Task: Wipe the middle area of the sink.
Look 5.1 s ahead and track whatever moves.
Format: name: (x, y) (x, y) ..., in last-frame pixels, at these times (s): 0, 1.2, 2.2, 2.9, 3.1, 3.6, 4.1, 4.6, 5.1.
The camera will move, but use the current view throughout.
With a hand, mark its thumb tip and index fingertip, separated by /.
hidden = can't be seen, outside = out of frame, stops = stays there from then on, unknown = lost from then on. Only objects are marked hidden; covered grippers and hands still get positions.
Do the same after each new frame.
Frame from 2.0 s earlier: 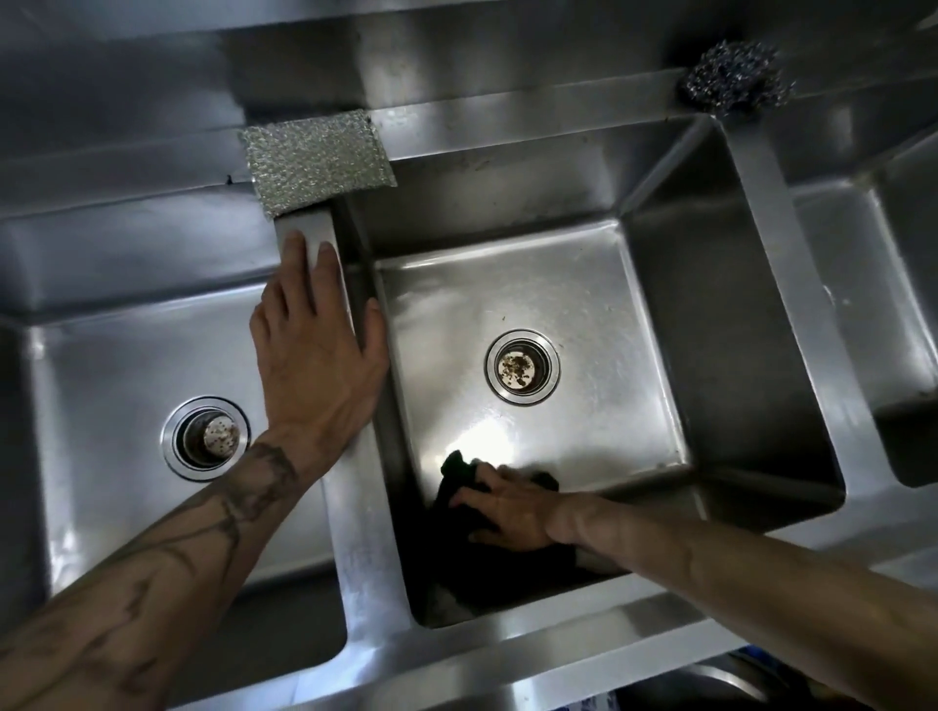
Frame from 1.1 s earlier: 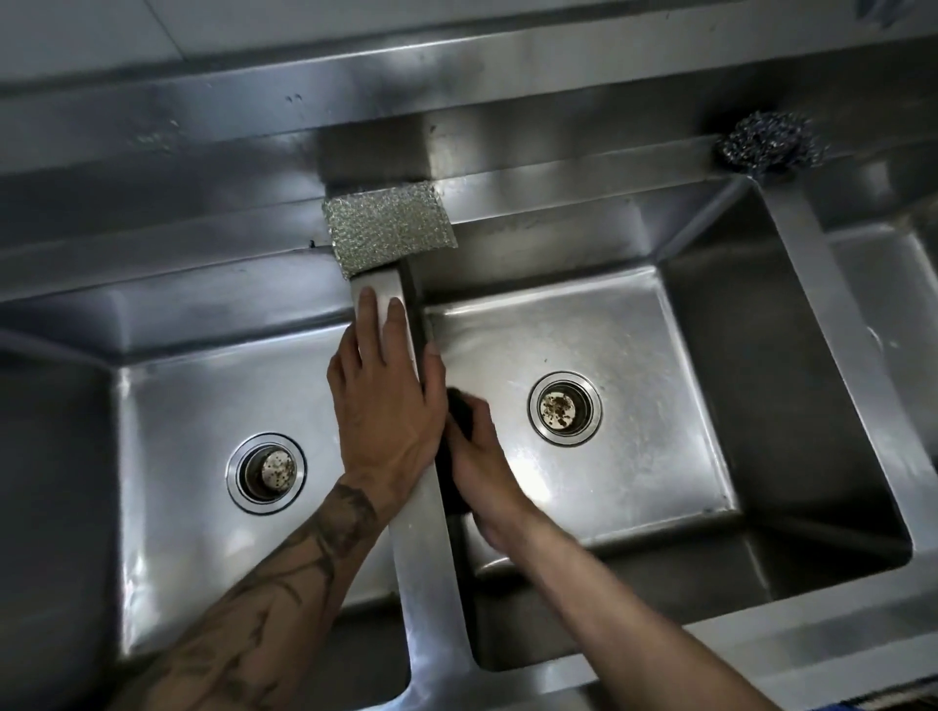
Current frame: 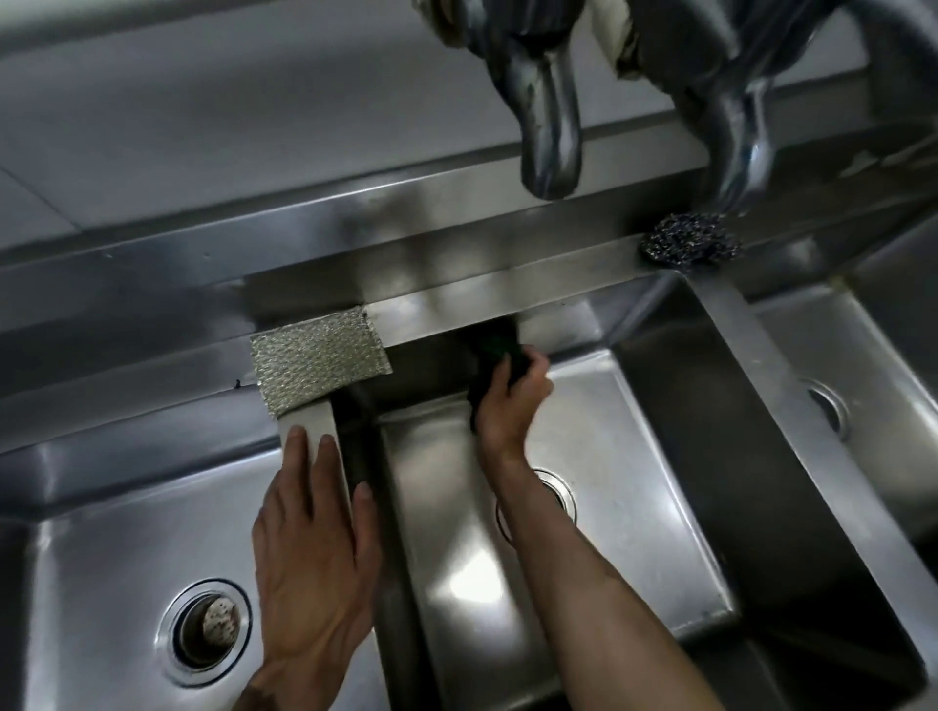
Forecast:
dark green cleaning cloth: (495, 364) (602, 326) hidden (775, 562) (738, 561) (718, 658) outside outside outside
right hand: (507, 362)/(517, 352) (621, 315)/(629, 330) unknown

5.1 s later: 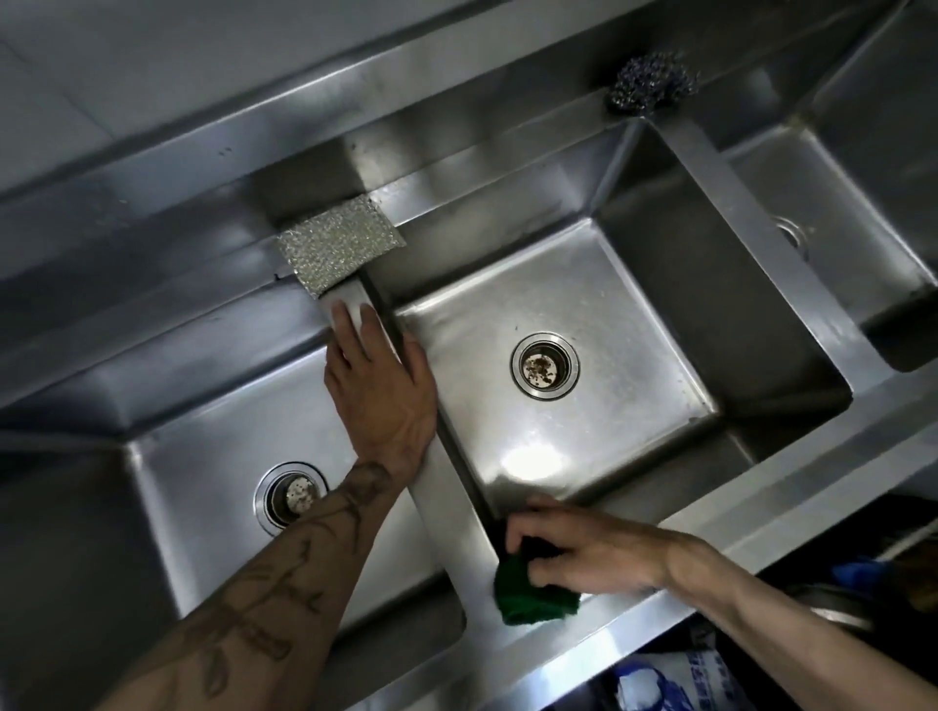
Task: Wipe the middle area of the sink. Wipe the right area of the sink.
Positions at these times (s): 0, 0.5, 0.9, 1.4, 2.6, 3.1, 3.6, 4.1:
dark green cleaning cloth: (533, 583) (428, 459) (347, 313) (390, 385) (703, 534) (873, 415) (792, 271) (691, 155)
left hand: (403, 340)/(363, 316) (295, 411)/(291, 372) (270, 381)/(244, 346) (299, 339)/(244, 289) (587, 498)/(565, 448) (709, 461)/(675, 421) (629, 393)/(591, 361) (540, 327)/(506, 302)
right hand: (527, 567)/(510, 560) (400, 518)/(401, 467) (326, 339)/(336, 298) (365, 424)/(377, 380) (667, 572)/(680, 544) (848, 446)/(860, 426) (758, 294)/(767, 263) (682, 191)/(684, 159)

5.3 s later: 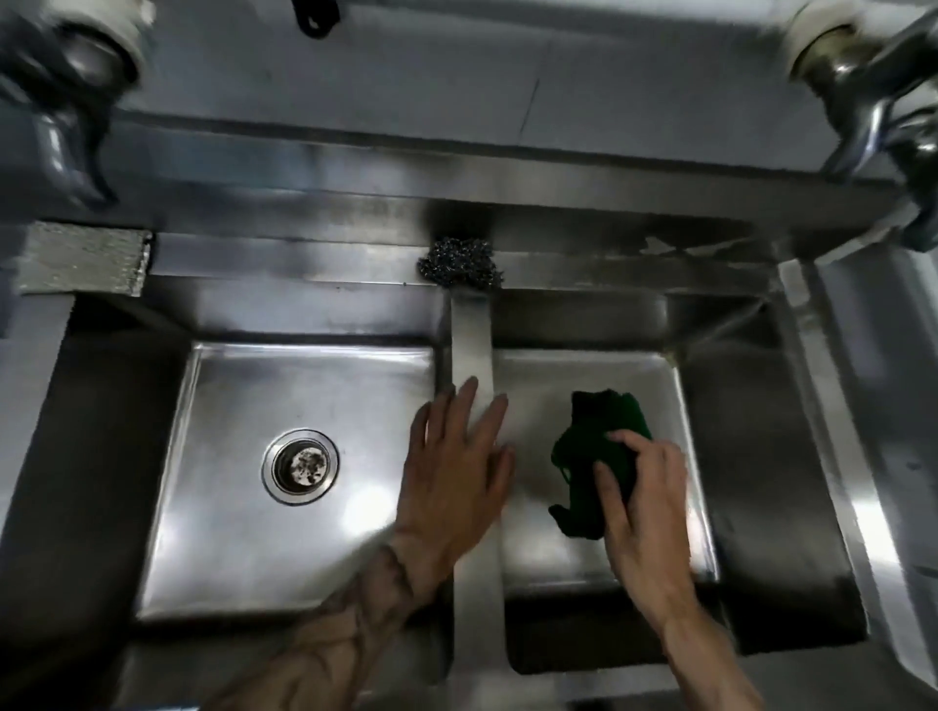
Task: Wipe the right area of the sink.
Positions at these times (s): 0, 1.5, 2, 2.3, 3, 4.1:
dark green cleaning cloth: (598, 457) (522, 383) (595, 390) (526, 391) (649, 452) (536, 487)
left hand: (506, 444)/(495, 398) (516, 361)/(500, 323) (519, 360)/(502, 323) stops
right hand: (601, 471)/(605, 437) (493, 398)/(499, 365) (574, 381)/(590, 363) (492, 395)/(499, 361) (638, 456)/(640, 429) (502, 518)/(498, 478)

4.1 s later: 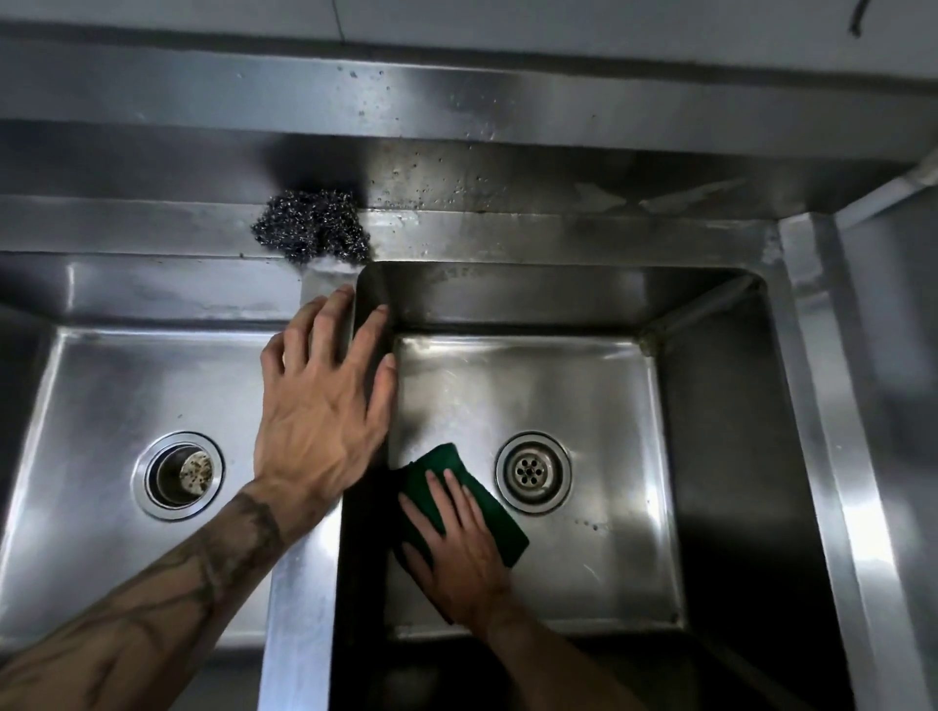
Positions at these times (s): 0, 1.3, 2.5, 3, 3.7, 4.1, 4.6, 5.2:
dark green cleaning cloth: (454, 506) (627, 508) (416, 552) (388, 547) (379, 543) (396, 353) (396, 312) (536, 327)
left hand: (386, 357)/(370, 307) (385, 358)/(374, 309) (383, 354)/(370, 310) (380, 355)/(371, 315) (375, 349)/(370, 311) stops
right hand: (407, 543)/(406, 493) (621, 525)/(645, 485) (398, 621)/(407, 543) (381, 597)/(385, 528) (369, 576)/(390, 505) (372, 386)/(419, 348) (382, 330)/(425, 308) (555, 319)/(592, 314)

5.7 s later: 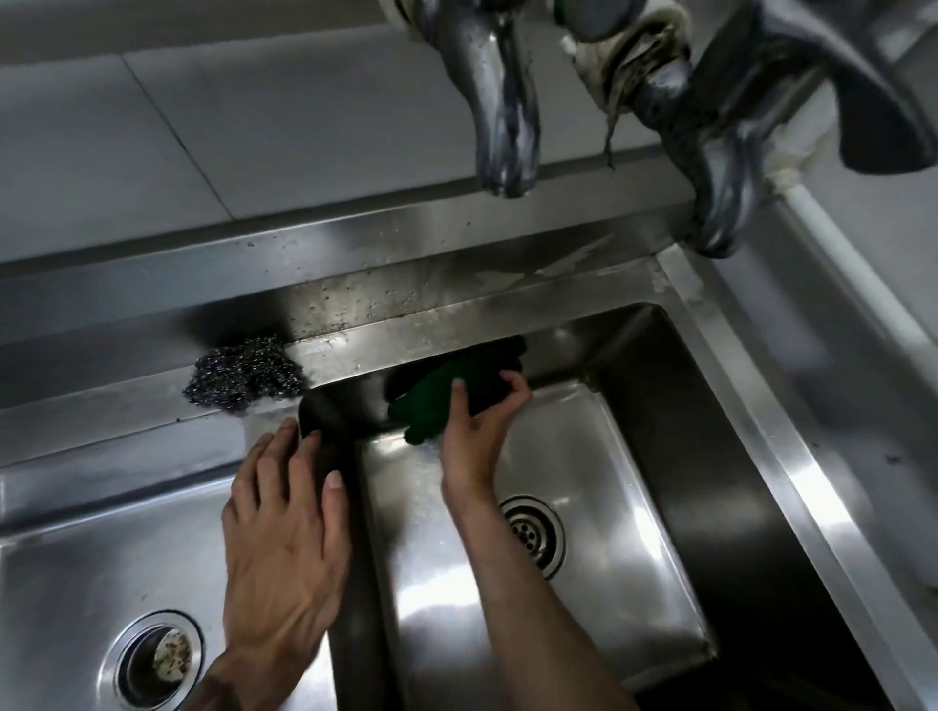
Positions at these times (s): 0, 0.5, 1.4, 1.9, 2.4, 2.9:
dark green cleaning cloth: (447, 393) (527, 370) (415, 426) (385, 650) outside outside
left hand: (326, 481)/(306, 440) (330, 481)/(308, 439) (330, 473)/(312, 434) (329, 476)/(312, 439) (317, 489)/(308, 455) outside
right hand: (459, 386)/(500, 373) (551, 358)/(584, 357) (410, 427)/(437, 401) (389, 691)/(383, 635) outside outside

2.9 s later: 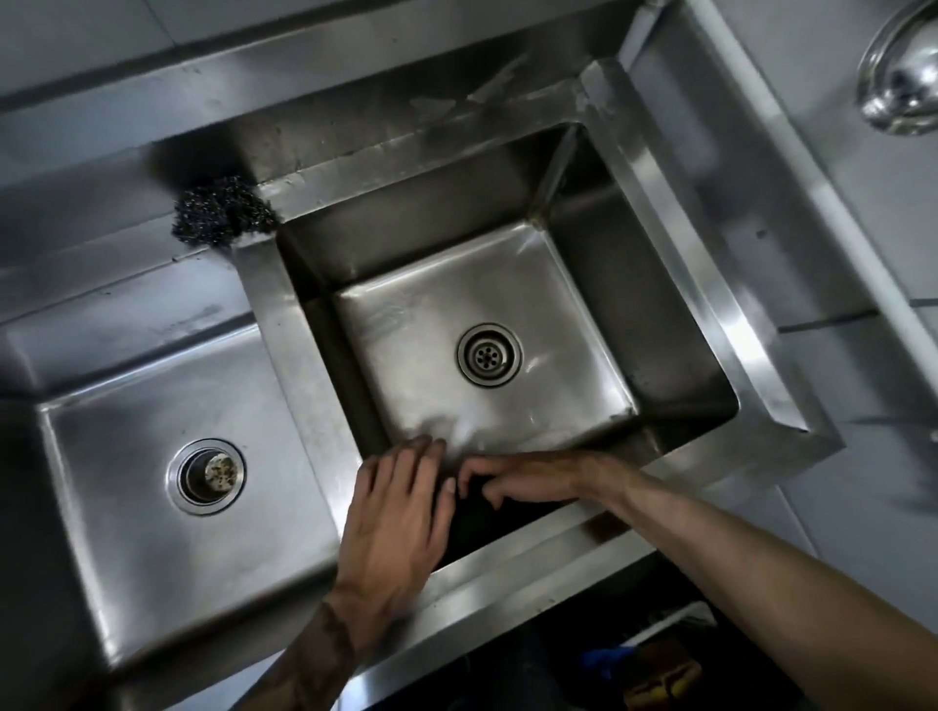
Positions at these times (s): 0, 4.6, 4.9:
dark green cleaning cloth: (484, 516) (588, 102) (579, 71)
left hand: (441, 478)/(432, 445) (402, 360)/(394, 336) (412, 346)/(406, 330)
right hand: (497, 501)/(467, 499) (587, 94)/(650, 81) (522, 95)/(561, 75)

